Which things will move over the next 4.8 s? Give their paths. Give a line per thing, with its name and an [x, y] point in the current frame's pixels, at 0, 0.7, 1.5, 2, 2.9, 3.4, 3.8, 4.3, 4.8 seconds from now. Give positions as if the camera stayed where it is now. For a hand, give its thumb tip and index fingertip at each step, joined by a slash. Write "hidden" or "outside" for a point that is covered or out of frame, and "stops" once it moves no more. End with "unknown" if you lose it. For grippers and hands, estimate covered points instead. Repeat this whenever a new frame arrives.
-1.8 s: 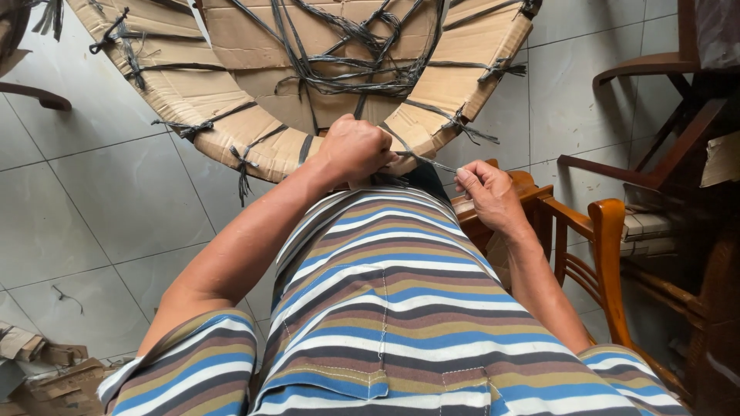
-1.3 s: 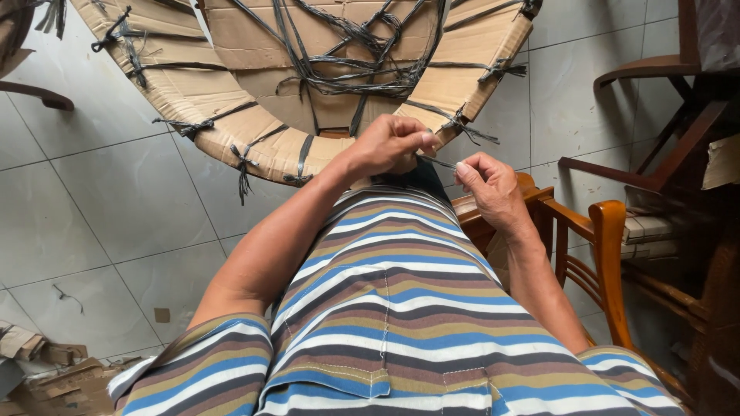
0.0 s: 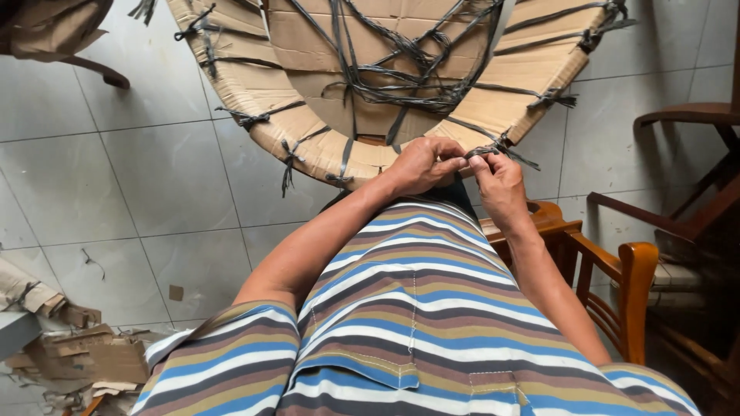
black plastic twine strand: [472, 156] [467, 147] [468, 146] [472, 152] [451, 161] [451, 160] [453, 159] [449, 169] [453, 171]
left hand: [465, 162]/[468, 162] [466, 153]/[464, 158] [469, 150]/[464, 158] [456, 172]/[467, 149] [450, 163]/[451, 145] [442, 167]/[443, 164] [448, 158]/[437, 162] [435, 161]/[434, 159] [445, 173]/[443, 157]
right hand: [471, 155]/[465, 163] [467, 164]/[462, 169] [464, 161]/[467, 156] [471, 153]/[474, 158] [455, 166]/[451, 160] [455, 164]/[451, 166] [454, 168]/[452, 163] [460, 179]/[460, 180] [463, 185]/[462, 189]

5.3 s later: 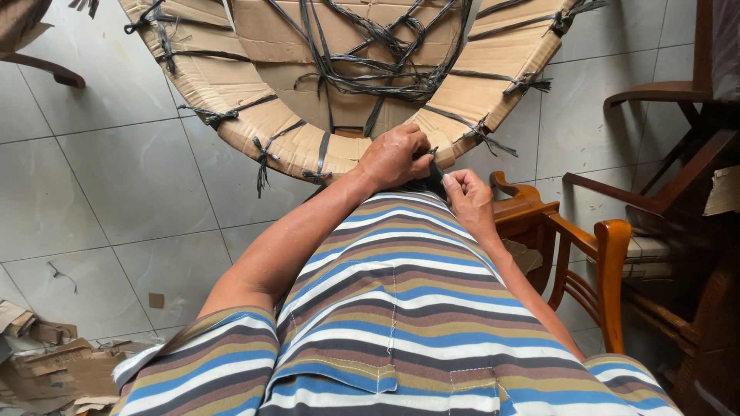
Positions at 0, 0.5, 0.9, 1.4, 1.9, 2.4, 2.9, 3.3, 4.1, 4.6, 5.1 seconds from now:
black plastic twine strand: hidden hidden hidden hidden hidden hidden hidden [356, 74] [311, 49] [336, 128] [373, 88]
left hand: [431, 159]/[425, 152] [390, 142]/[386, 129] [219, 83]/[147, 81] [219, 100]/[179, 93] [221, 108]/[179, 97] [222, 104]/[181, 97] [225, 108]/[188, 100] [225, 106]/[182, 98] [228, 98]/[189, 91] [338, 80]/[343, 83] [371, 99]/[380, 89]
right hand: [446, 177]/[444, 181] [471, 197]/[465, 202] [517, 132]/[509, 139] [396, 48]/[390, 51] [373, 91]/[368, 81] [367, 54]/[358, 51] [364, 92]/[358, 87] [334, 103]/[328, 92] [343, 36]/[322, 27] [347, 185]/[334, 184] [383, 78]/[365, 66]

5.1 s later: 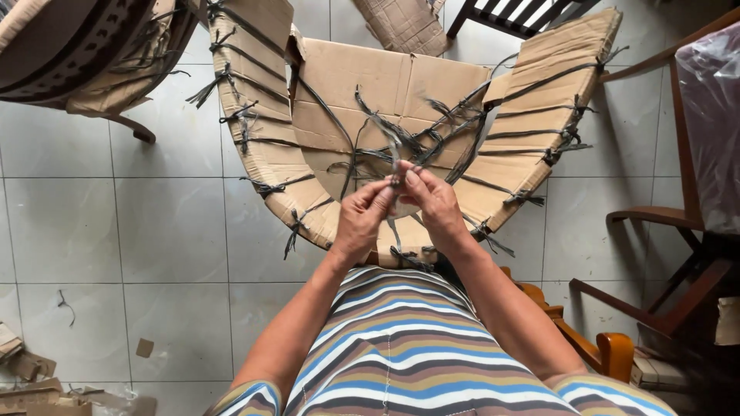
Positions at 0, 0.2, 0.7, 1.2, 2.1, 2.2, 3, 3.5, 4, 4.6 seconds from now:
black plastic twine strand: [395, 179] [406, 186] [387, 191] [359, 218] [427, 206] [430, 208] [409, 215] [443, 224] [560, 264] [428, 205]
left hand: [393, 188]/[401, 180] [398, 203]/[406, 202] [403, 190]/[416, 186] [219, 167]/[251, 174] [283, 159]/[287, 186] [296, 166]/[294, 192] [371, 201]/[365, 220] [420, 197]/[413, 212] [435, 176]/[435, 191] [430, 196]/[429, 203]
right hand: [404, 174]/[392, 163] [414, 170]/[395, 173] [391, 215]/[390, 222] [446, 226]/[444, 238] [604, 233]/[593, 251] [617, 240]/[602, 259] [444, 244]/[444, 237] [475, 241]/[461, 246] [622, 269]/[611, 271] [497, 233]/[495, 232]

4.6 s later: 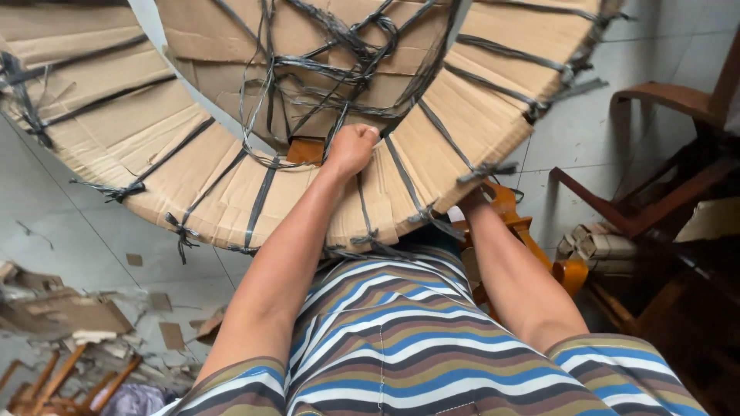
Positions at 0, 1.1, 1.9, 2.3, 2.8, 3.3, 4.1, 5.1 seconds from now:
black plastic twine strand: [379, 135] [392, 112] [456, 155] [467, 184] [460, 202] [453, 185] [454, 179] [450, 189]
left hand: [378, 130]/[380, 134] [380, 94]/[390, 103] [447, 162]/[449, 161] [458, 182]/[469, 171] [465, 202]/[441, 210] [462, 183]/[442, 197] [462, 155]/[442, 176] [442, 194]/[435, 189]
right hand: [465, 166]/[463, 162] [465, 165]/[459, 179] [499, 214]/[488, 220] [468, 206]/[459, 213] [480, 210]/[466, 215] [466, 206]/[461, 192] [450, 207]/[461, 189] [458, 201]/[449, 198]

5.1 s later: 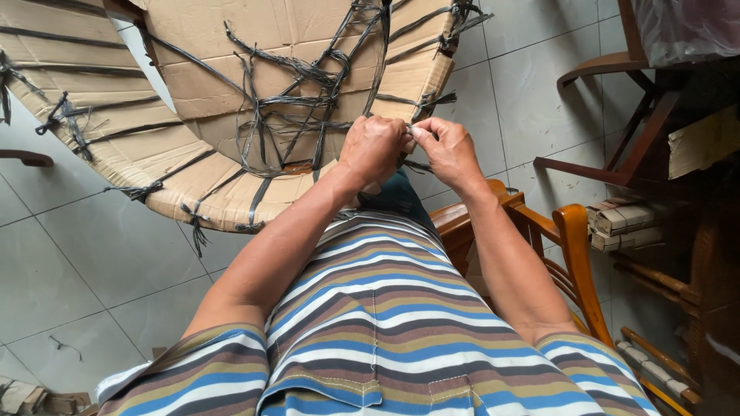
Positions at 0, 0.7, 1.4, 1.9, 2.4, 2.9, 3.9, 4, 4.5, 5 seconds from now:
black plastic twine strand: [408, 129] [425, 135] [423, 122] [416, 120] [417, 114] [411, 123] [408, 120] [408, 120] [414, 131] [402, 137]
left hand: [406, 142]/[399, 139] [408, 126]/[403, 142] [422, 135]/[424, 129] [414, 123]/[416, 120] [411, 135]/[411, 101] [408, 132]/[412, 101] [410, 128]/[407, 130] [410, 128]/[406, 133] [400, 130]/[397, 134] [368, 157]/[364, 135]
right hand: [414, 131]/[408, 133] [447, 136]/[444, 144] [440, 109]/[424, 104] [422, 129]/[416, 125] [418, 121]/[422, 118] [418, 126]/[413, 119] [415, 127]/[413, 125] [415, 126]/[413, 125] [426, 130]/[426, 137] [462, 189]/[457, 192]

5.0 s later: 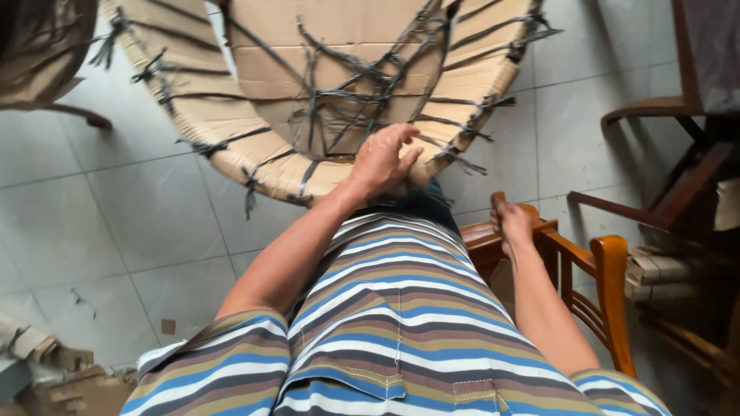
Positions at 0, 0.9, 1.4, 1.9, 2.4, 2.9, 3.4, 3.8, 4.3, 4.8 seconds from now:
black plastic twine strand: hidden hidden hidden hidden hidden [309, 157] [276, 122] [274, 153] [276, 120] [308, 127]
left hand: [420, 151]/[419, 130] [331, 289]/[347, 271] [224, 192]/[217, 188] [194, 78]/[158, 78] [185, 85]/[146, 80] [181, 85]/[139, 79] [178, 76]/[131, 66] [293, 138]/[296, 143] [217, 91]/[220, 106] [206, 94]/[204, 107]
right hand: [498, 203]/[493, 205] [442, 196]/[446, 194] [446, 244]/[446, 245] [359, 258]/[360, 256] [296, 229]/[294, 238] [328, 167]/[326, 166] [283, 132]/[288, 137] [280, 143]/[278, 151] [337, 155]/[332, 170] [413, 154]/[401, 168]

